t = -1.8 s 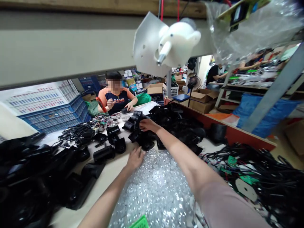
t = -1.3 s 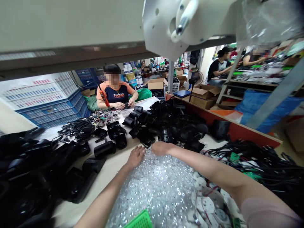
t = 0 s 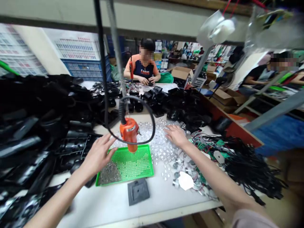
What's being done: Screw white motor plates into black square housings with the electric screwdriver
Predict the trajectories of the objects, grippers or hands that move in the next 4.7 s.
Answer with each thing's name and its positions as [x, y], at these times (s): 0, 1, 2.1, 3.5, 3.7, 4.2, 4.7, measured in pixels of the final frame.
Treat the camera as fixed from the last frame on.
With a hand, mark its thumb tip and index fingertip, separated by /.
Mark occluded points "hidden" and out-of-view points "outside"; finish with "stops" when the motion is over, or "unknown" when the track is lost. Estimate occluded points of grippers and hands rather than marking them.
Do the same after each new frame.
clear round plastic lens: hidden [145, 198] [138, 197] [137, 193] [138, 191] stops
left hand: [117, 148]/[119, 139] [141, 196]/[146, 193] [135, 205]/[135, 186] [131, 205]/[136, 194] [129, 206]/[134, 195] [192, 187]/[196, 174] [210, 154]/[204, 154]
right hand: [166, 136]/[163, 133] [146, 198]/[147, 191] [140, 204]/[138, 197] [140, 205]/[136, 197] [170, 197]/[161, 188] [224, 174]/[221, 173] [261, 131]/[253, 130]

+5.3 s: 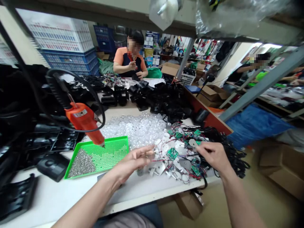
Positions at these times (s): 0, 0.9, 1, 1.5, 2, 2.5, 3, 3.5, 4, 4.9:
white motor plate with circuit board and black cable: [144, 161] [126, 168] [120, 170] [118, 192] [104, 201] [102, 192] [106, 186] [105, 188] [107, 187] [110, 185]
left hand: [152, 160]/[154, 146] [125, 168]/[125, 151] [121, 170]/[124, 157] [118, 195]/[123, 191] [106, 206]/[114, 188] [99, 198]/[104, 178] [97, 190]/[107, 177] [102, 203]/[105, 196] [112, 198]/[117, 196] [109, 187]/[112, 174]
right hand: [195, 148]/[197, 157] [127, 192]/[123, 185] [131, 200]/[124, 193] [128, 196]/[117, 193] [114, 201]/[101, 202] [112, 191]/[97, 193] [113, 182]/[104, 182] [112, 184]/[101, 186] [111, 184]/[102, 184] [115, 200]/[115, 200]

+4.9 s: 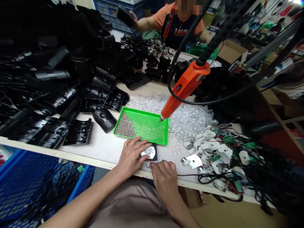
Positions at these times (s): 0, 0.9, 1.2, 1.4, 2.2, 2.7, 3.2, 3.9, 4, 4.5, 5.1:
orange electric screwdriver: [184, 87] [184, 87] [184, 87] [184, 87] [184, 87] [184, 87] [171, 82] [195, 121] [190, 120] [177, 117] [194, 124]
left hand: [147, 154]/[151, 145] [149, 156]/[152, 146] [150, 153]/[154, 146] [148, 153]/[151, 142] [139, 166]/[145, 156] [138, 164]/[145, 156] [150, 153]/[152, 145] [148, 154]/[151, 145] [148, 154]/[150, 145] stops
right hand: [152, 167]/[151, 166] [156, 162]/[154, 155] [157, 161]/[154, 156] [157, 161]/[154, 156] [158, 162]/[154, 155] [158, 161]/[153, 155] [148, 94]/[158, 81] [185, 132]/[175, 115] [180, 130]/[171, 116] [168, 127]/[161, 117] [188, 139]/[172, 115]

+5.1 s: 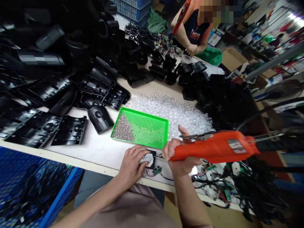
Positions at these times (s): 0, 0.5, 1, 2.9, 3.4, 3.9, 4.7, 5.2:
orange electric screwdriver: [213, 148] [195, 153] [196, 164] [179, 151] [212, 151] [184, 131] [188, 149] [176, 153]
white motor plate with circuit board and black cable: [148, 160] [148, 160] [147, 159] [144, 156] [148, 159] [146, 159] [145, 161] [142, 160]
right hand: [201, 160]/[181, 126] [178, 165]/[165, 140] [177, 156]/[166, 137] [157, 160]/[150, 147] [180, 153]/[169, 131] [169, 136]/[162, 126] [165, 165]/[154, 135] [148, 164]/[142, 150]

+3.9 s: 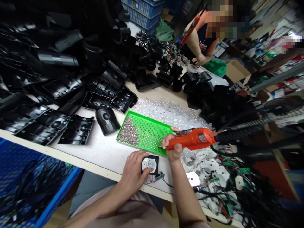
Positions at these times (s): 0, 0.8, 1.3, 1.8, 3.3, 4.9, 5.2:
orange electric screwdriver: [191, 140] [182, 169] [156, 171] [194, 184] [173, 175] hidden [213, 138]
left hand: [150, 167]/[149, 156] [151, 168]/[149, 157] [149, 165]/[149, 157] [150, 167]/[149, 157] [151, 168]/[150, 157] [150, 173]/[148, 154] [147, 175]/[147, 154]
right hand: [177, 145]/[169, 133] [177, 175]/[163, 142] [158, 172]/[150, 156] [175, 169]/[164, 146] [169, 176]/[159, 140] unknown

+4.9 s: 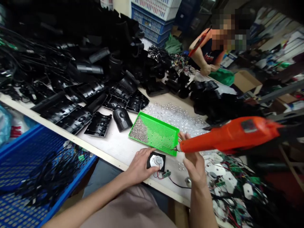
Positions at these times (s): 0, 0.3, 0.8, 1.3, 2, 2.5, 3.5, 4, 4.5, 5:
white motor plate with circuit board and black cable: [156, 161] [156, 161] [192, 163] [193, 176] [172, 164] hidden hidden hidden hidden hidden
clear round plastic lens: hidden hidden [192, 162] [193, 176] hidden hidden hidden hidden hidden hidden
clear round plastic lens: hidden hidden hidden hidden hidden hidden hidden hidden [182, 143] [157, 161]
left hand: [158, 168]/[156, 150] [155, 169]/[156, 151] [154, 169]/[157, 150] [193, 181]/[194, 168] [169, 158]/[175, 162] [49, 182]/[86, 171] [59, 172]/[57, 172] unknown

